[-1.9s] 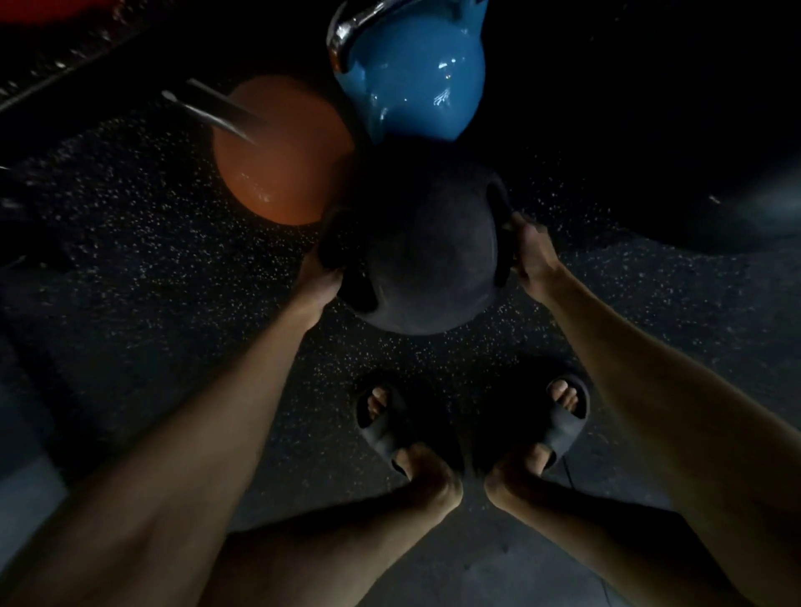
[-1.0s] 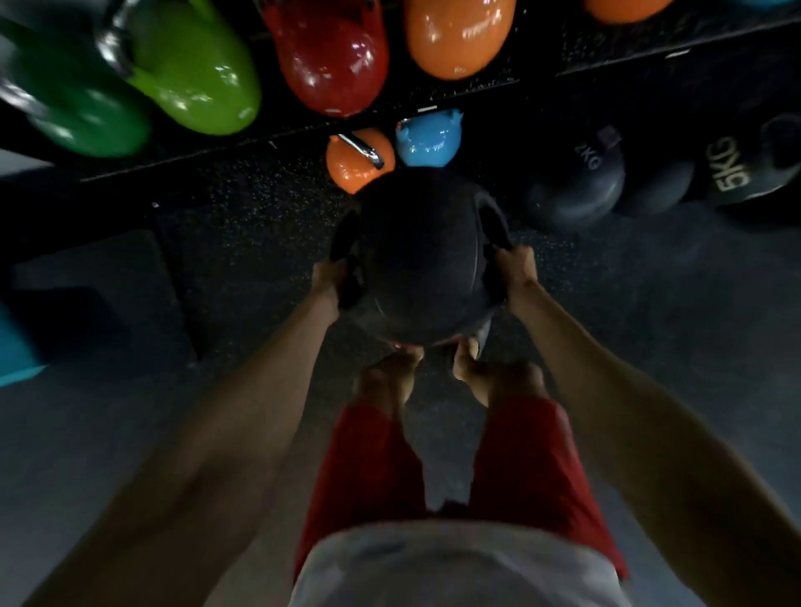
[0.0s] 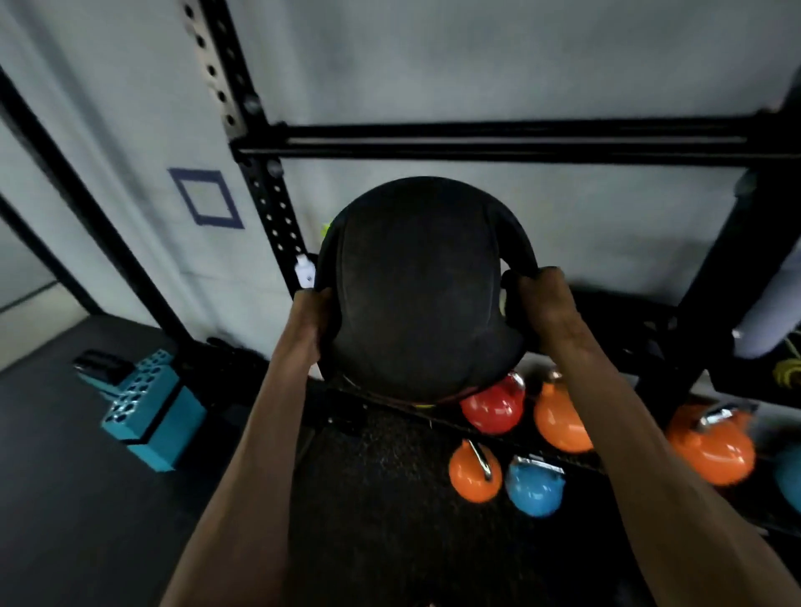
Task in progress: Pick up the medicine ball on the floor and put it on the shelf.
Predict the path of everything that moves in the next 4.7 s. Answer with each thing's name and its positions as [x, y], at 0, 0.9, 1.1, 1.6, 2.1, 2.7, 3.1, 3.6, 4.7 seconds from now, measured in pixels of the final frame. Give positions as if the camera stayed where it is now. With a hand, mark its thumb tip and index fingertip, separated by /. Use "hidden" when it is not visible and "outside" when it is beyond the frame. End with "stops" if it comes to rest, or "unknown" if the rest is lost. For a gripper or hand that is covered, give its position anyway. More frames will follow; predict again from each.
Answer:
black two-handled medicine ball with red marking: [425, 290] [280, 17] [258, 33] [251, 42] [264, 62] [275, 68] [268, 65] [242, 57] hidden
left hand: [340, 293]/[354, 296] [192, 40]/[209, 62] [189, 53]/[201, 65] [222, 63]/[224, 65] [237, 78]/[239, 81] [245, 76]/[248, 80] [232, 75]/[236, 82] [286, 88]/[287, 72] [763, 540]/[750, 532]
right hand: [505, 282]/[505, 295] [361, 2]/[366, 10] [335, 25]/[333, 35] [328, 43]/[319, 49] [331, 66]/[323, 72] [339, 77]/[333, 83] [334, 81]/[349, 79] [350, 111]/[357, 112] outside

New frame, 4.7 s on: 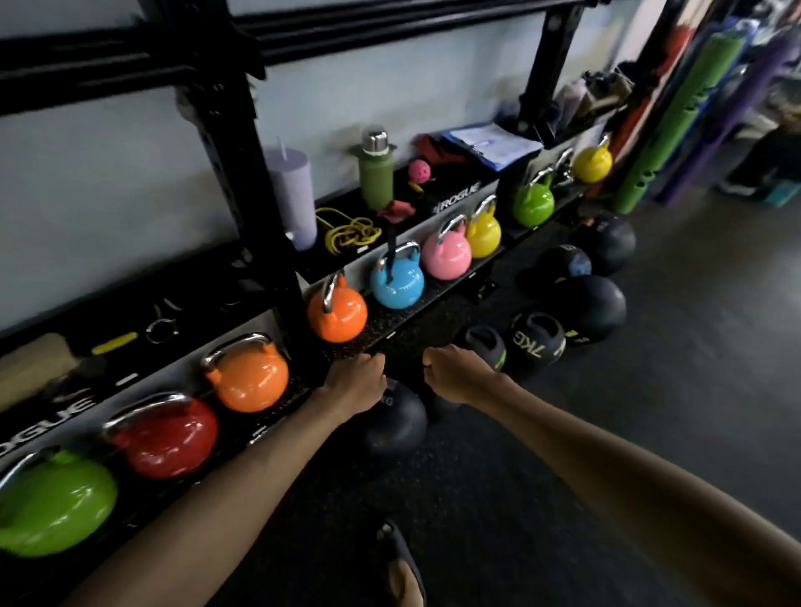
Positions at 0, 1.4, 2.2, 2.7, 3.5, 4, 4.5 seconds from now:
black 2KG medicine ball with purple tab: [393, 421] [393, 421] [387, 417] [408, 424] [385, 381] [95, 448] hidden
left hand: [383, 372]/[377, 371] [372, 412]/[365, 418] [352, 405]/[356, 413] [362, 397]/[374, 414] [289, 383]/[310, 384] unknown
right hand: [430, 368]/[434, 373] [426, 407]/[435, 412] [424, 408]/[414, 414] [453, 406]/[444, 418] [471, 337]/[445, 343] [368, 266]/[315, 215] unknown

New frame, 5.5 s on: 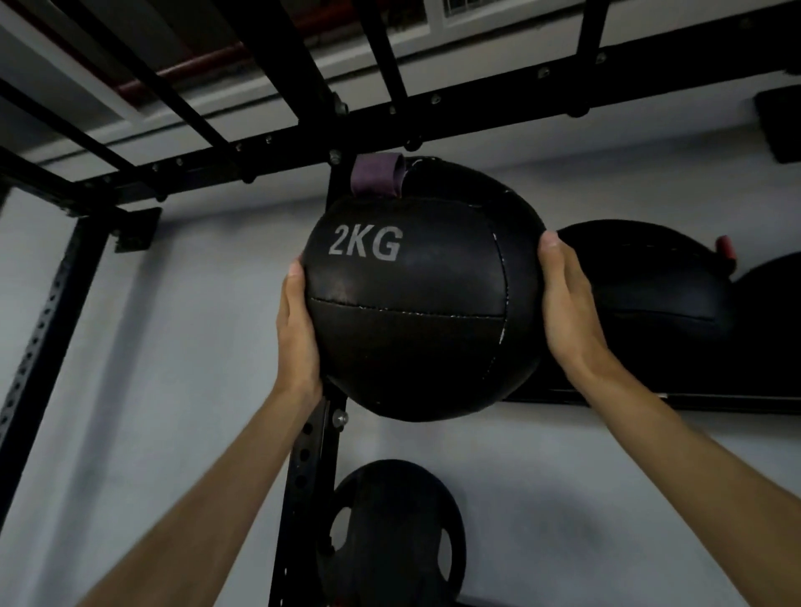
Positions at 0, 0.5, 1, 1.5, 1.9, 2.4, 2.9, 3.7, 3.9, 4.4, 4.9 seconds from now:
black 2KG medicine ball with purple tab: [425, 288] [378, 283] [382, 308] [388, 322] [382, 325] hidden hidden hidden hidden hidden hidden
left hand: [301, 266]/[329, 259] [296, 278]/[321, 269] [360, 301]/[347, 275] [366, 313]/[360, 292] [424, 388]/[428, 370] outside unknown
right hand: [553, 232]/[537, 226] [457, 230]/[463, 226] [456, 240]/[456, 249] [411, 320]/[424, 287] [456, 372]/[459, 356] outside unknown

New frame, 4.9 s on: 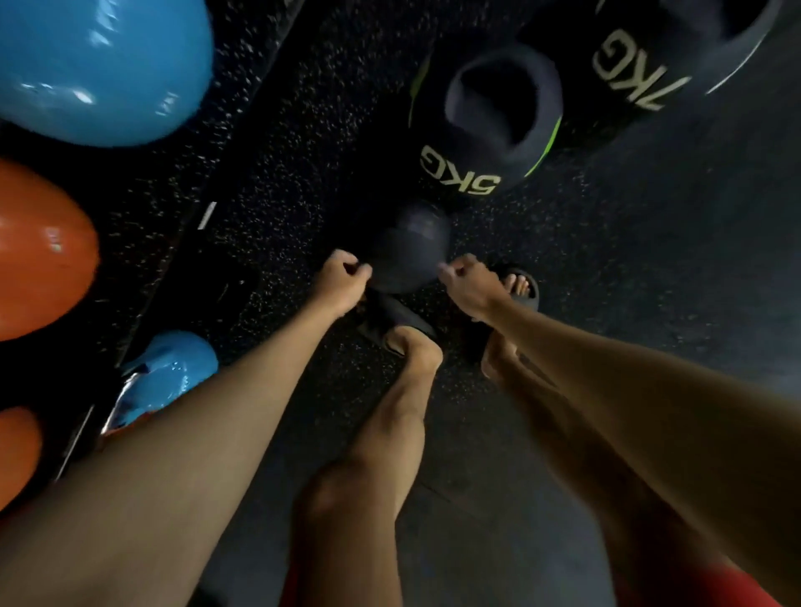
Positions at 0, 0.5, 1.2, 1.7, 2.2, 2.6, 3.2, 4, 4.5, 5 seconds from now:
small plain black medicine ball: [407, 247] [399, 241] [394, 364] hidden hidden hidden hidden hidden hidden hidden
left hand: [368, 259]/[355, 258] [369, 200]/[369, 223] [268, 318]/[330, 336] unknown
right hand: [443, 260]/[451, 268] [447, 214]/[431, 234] [527, 303]/[492, 320] unknown

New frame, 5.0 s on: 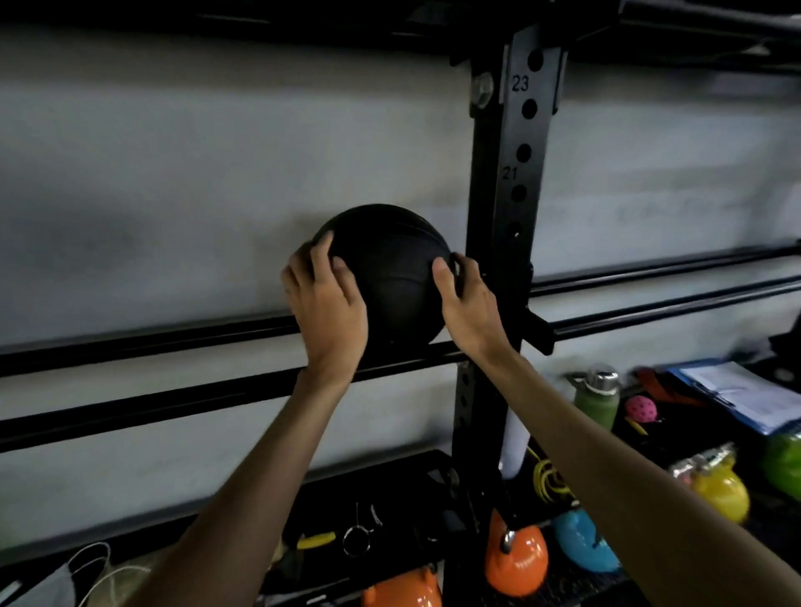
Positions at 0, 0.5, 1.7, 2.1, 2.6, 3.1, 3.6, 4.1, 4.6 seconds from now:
small plain black medicine ball: [382, 278] [405, 282] stops
left hand: [350, 265]/[342, 243] [673, 438]/[673, 426] outside outside outside outside outside outside outside
right hand: [442, 268]/[451, 260] [686, 462]/[680, 456] outside outside outside outside outside outside outside

